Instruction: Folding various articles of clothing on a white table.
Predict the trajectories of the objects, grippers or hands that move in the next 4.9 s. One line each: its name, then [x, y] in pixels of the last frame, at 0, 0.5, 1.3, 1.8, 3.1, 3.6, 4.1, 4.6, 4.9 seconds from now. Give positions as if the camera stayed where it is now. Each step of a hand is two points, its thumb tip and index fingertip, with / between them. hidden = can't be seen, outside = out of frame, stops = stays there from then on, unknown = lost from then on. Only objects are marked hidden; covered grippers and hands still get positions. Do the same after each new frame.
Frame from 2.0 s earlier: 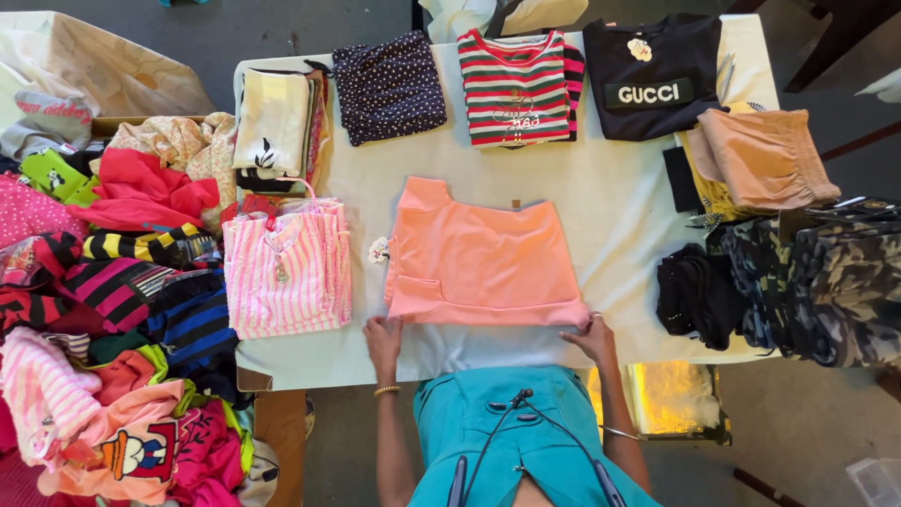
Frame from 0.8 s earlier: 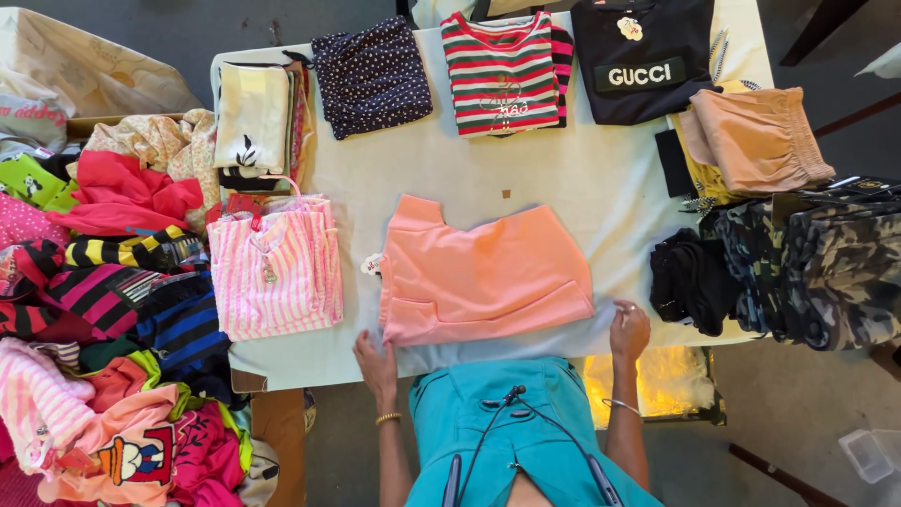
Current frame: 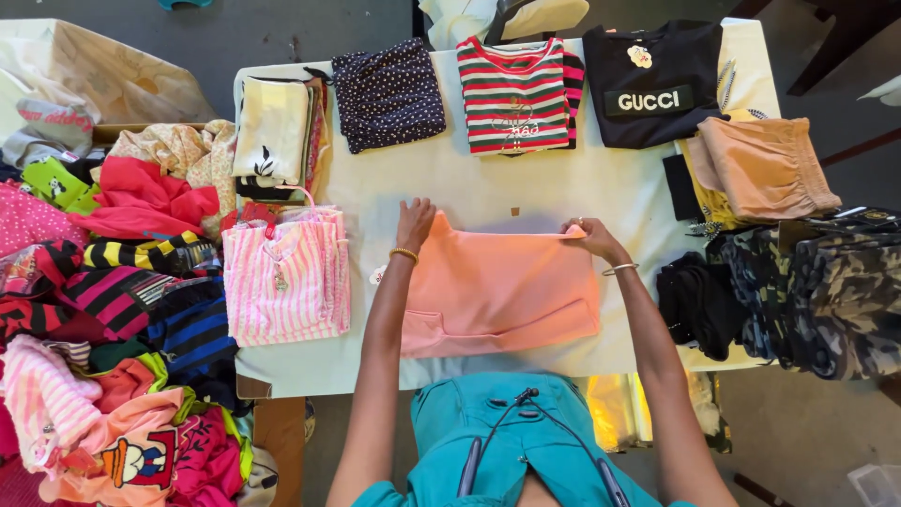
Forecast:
peach WOW shirt: [500, 287] [500, 284] [495, 297] [497, 278] [469, 286] [430, 280] [421, 291] [427, 286] [433, 286]
left hand: [426, 217]/[431, 212] [424, 220]/[426, 218] [416, 265]/[403, 247] [415, 241]/[411, 225] [528, 325]/[532, 314] [389, 331]/[382, 329] [378, 328]/[368, 325] [422, 297]/[394, 294] [401, 280]/[406, 285]
right hand: [562, 245]/[568, 240] [586, 226]/[596, 219] [572, 265]/[574, 242] [594, 247]/[603, 236] [543, 263]/[559, 262] [387, 277]/[401, 260] [473, 303]/[492, 290] [454, 293]/[459, 289] [447, 298]/[448, 281]

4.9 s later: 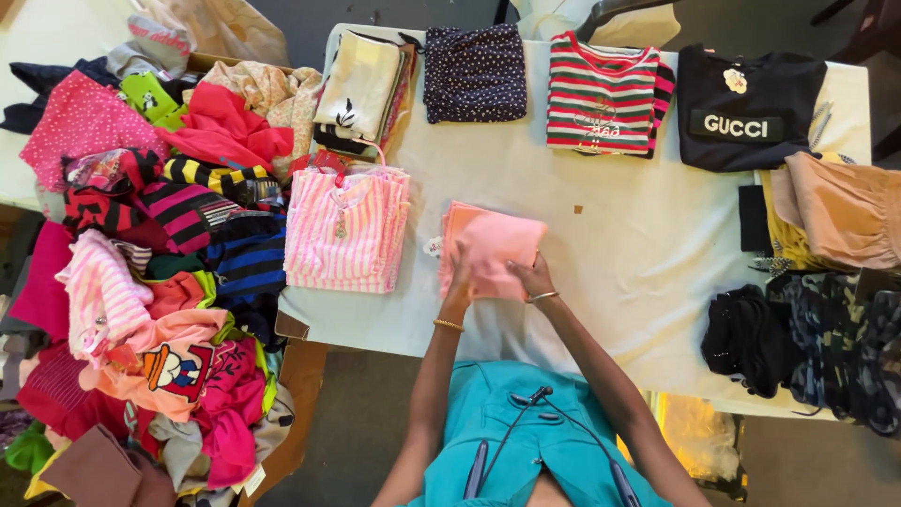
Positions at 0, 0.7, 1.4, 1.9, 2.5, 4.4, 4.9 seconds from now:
peach WOW shirt: [493, 252] [516, 260] [549, 269] [552, 270] [582, 234] [606, 113] [606, 113]
left hand: [460, 242]/[459, 250] [525, 285]/[503, 251] [461, 260]/[495, 259] [506, 290]/[498, 278] [528, 218]/[530, 211] [271, 311]/[264, 306] [152, 319]/[126, 321]
right hand: [507, 264]/[510, 248] [566, 282]/[543, 272] [591, 297]/[592, 293] [574, 302]/[574, 303] [636, 241]/[627, 240] [596, 295]/[607, 284] unknown

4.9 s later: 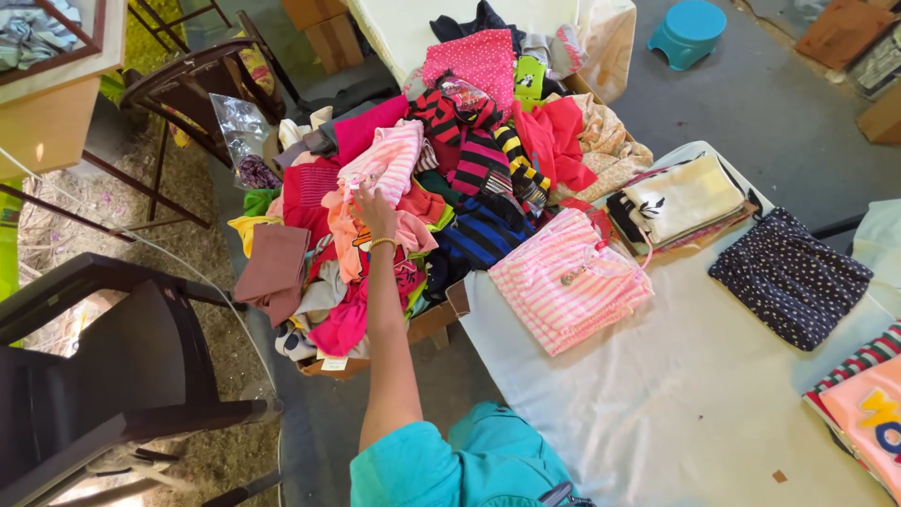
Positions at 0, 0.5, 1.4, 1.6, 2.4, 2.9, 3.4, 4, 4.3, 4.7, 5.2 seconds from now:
pink and white striped top: [384, 162] [383, 152] [400, 177] [381, 152] [747, 465] [639, 418] outside [750, 438] [804, 392] [854, 484] [743, 473]
left hand: [388, 199]/[377, 186] [393, 194]/[375, 169] [374, 192]/[370, 188] [379, 135]/[374, 132] [704, 416]/[703, 416] [727, 434]/[728, 422] outside outside outside [710, 355]/[721, 365] [605, 400]/[613, 396]

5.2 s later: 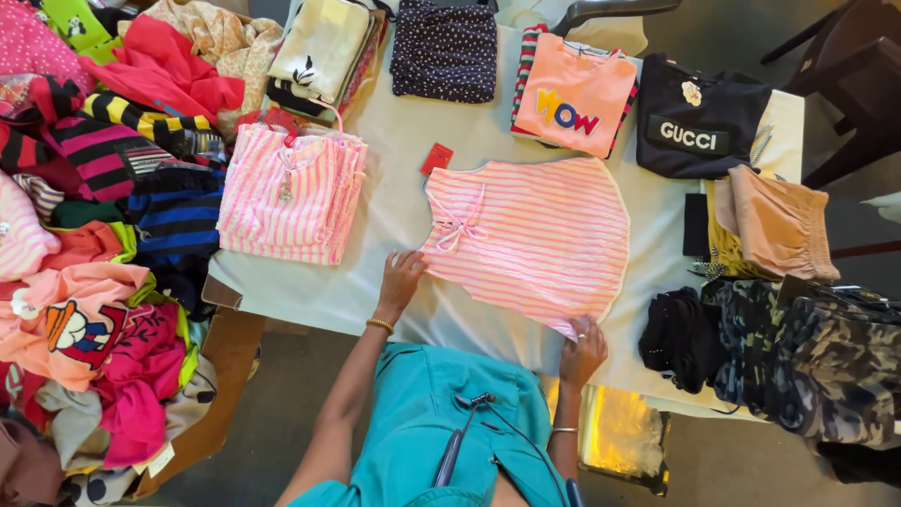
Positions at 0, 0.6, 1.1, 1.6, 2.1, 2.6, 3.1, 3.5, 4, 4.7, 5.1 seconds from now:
pink and white striped top: [528, 239] [507, 263] [500, 258] [497, 256] [485, 267] [487, 275] [492, 278] [528, 283] [543, 292] [562, 289] [563, 288]
left hand: [423, 271]/[426, 263] [396, 295]/[394, 291] [404, 266]/[399, 260] [424, 216]/[422, 193] [409, 223]/[416, 222] [410, 239]/[405, 237] [416, 254]/[384, 239] [477, 262]/[466, 233] [563, 348]/[568, 328] [526, 326]/[542, 291] [531, 270]/[518, 235]
right hand: [573, 334]/[574, 318] [565, 357]/[568, 348] [562, 292]/[573, 290] [552, 214]/[563, 187] [572, 254]/[573, 246] [540, 264]/[547, 254] [455, 279]/[479, 248] [490, 274]/[495, 251] [557, 291]/[564, 287] [565, 290]/[604, 278] [584, 328]/[590, 335]

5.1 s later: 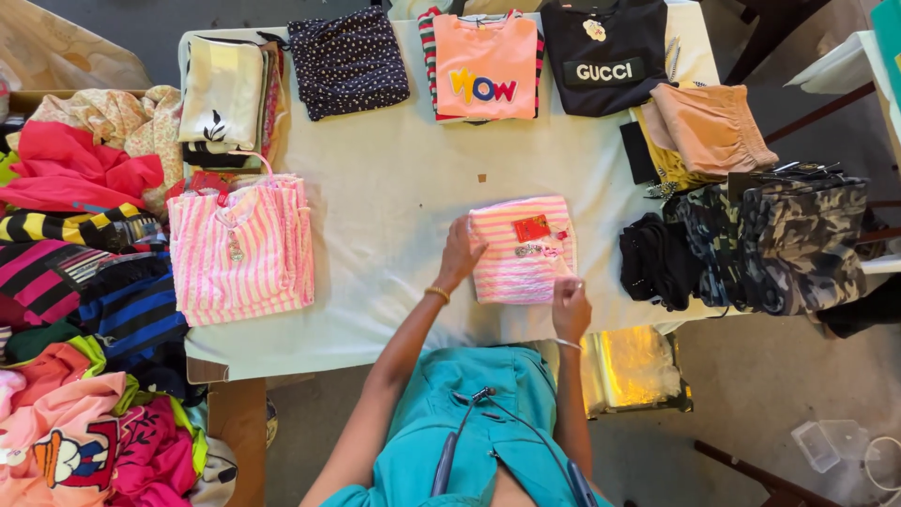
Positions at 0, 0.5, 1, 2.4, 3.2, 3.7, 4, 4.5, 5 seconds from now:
pink and white striped top: [522, 251] [495, 259] [374, 322] outside [148, 220] [104, 286] stops
left hand: [489, 242]/[467, 212] [451, 243]/[445, 239] [354, 327]/[361, 322] [155, 229]/[103, 209] [243, 223]/[208, 198] [146, 317]/[143, 306] outside outside outside
right hand: [555, 281]/[562, 285] [494, 298]/[493, 298] [450, 300]/[446, 302] [236, 219]/[260, 200] [261, 219]/[271, 182] [360, 255]/[358, 255] [377, 252]/[376, 251] [376, 274]/[375, 272] [325, 264]/[330, 252]

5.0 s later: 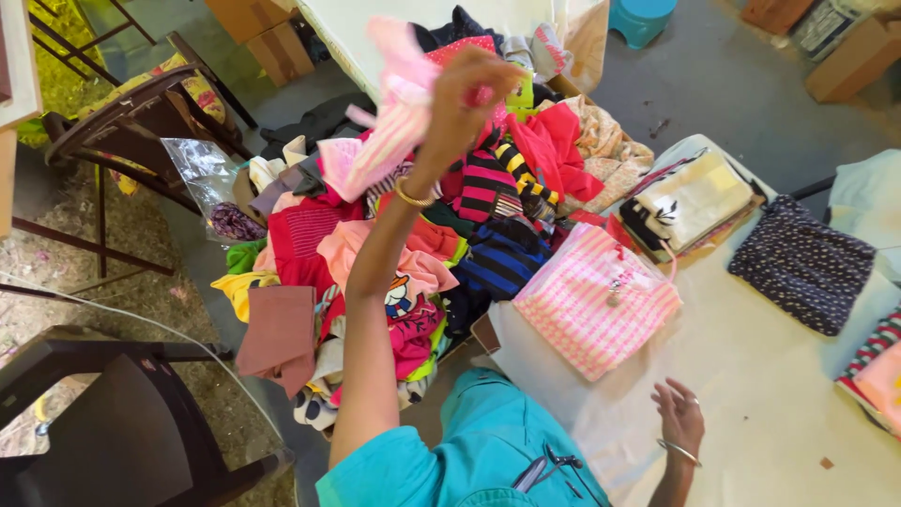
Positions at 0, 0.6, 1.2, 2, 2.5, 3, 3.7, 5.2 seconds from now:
pink and white striped top: [387, 120] [714, 295] [776, 438] [777, 349] [876, 393] [814, 437] [704, 410] [695, 434]
left hand: [517, 86]/[522, 74] outside [858, 446]/outside outside [822, 250]/[858, 230] [648, 355]/[668, 352] [590, 374]/[579, 347] [640, 342]/[644, 327]
right hand: [666, 389]/[670, 381] [722, 341]/[730, 324] [850, 456]/[881, 480] [795, 434]/[801, 433] outside outside outside [678, 357]/[712, 332]

